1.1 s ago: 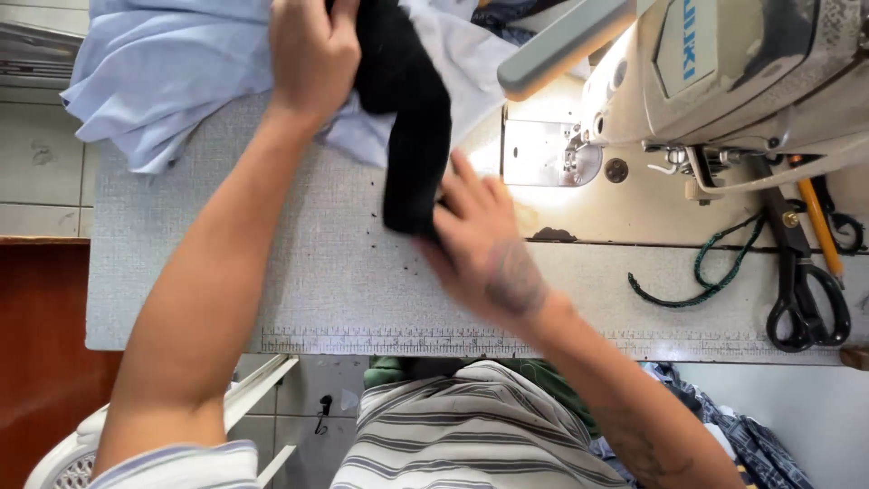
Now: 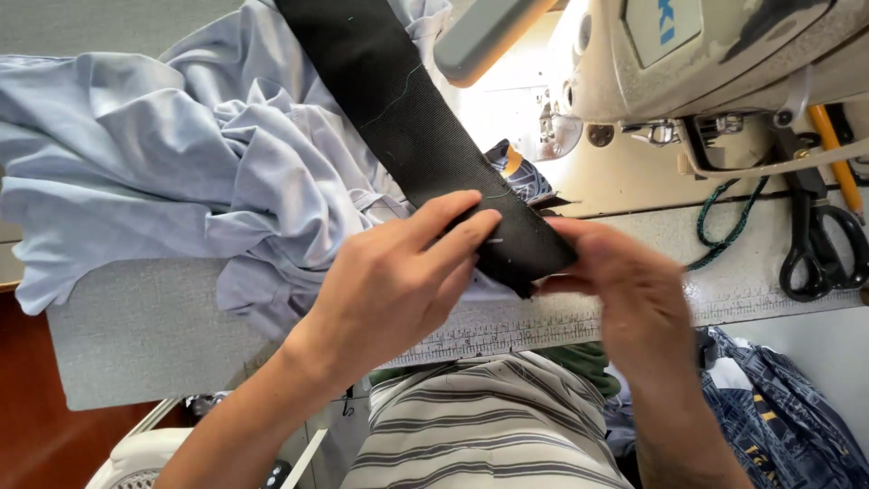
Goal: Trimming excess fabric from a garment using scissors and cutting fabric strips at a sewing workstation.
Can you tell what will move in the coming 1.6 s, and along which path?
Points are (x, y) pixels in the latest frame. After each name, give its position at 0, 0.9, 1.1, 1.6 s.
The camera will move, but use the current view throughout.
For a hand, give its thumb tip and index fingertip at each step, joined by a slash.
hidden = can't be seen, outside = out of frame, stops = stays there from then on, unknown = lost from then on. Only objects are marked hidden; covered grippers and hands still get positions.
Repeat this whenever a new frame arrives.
black elastic band: (414, 136) (429, 146) (433, 144) (425, 146)
light blue garment: (217, 156) (235, 184) stops
left hand: (471, 247)/(489, 215) (479, 226)/(511, 199) (469, 240)/(508, 192) (475, 241)/(526, 205)
right hand: (589, 242)/(546, 228) (546, 299)/(564, 250) (545, 286)/(530, 283) (535, 284)/(570, 316)

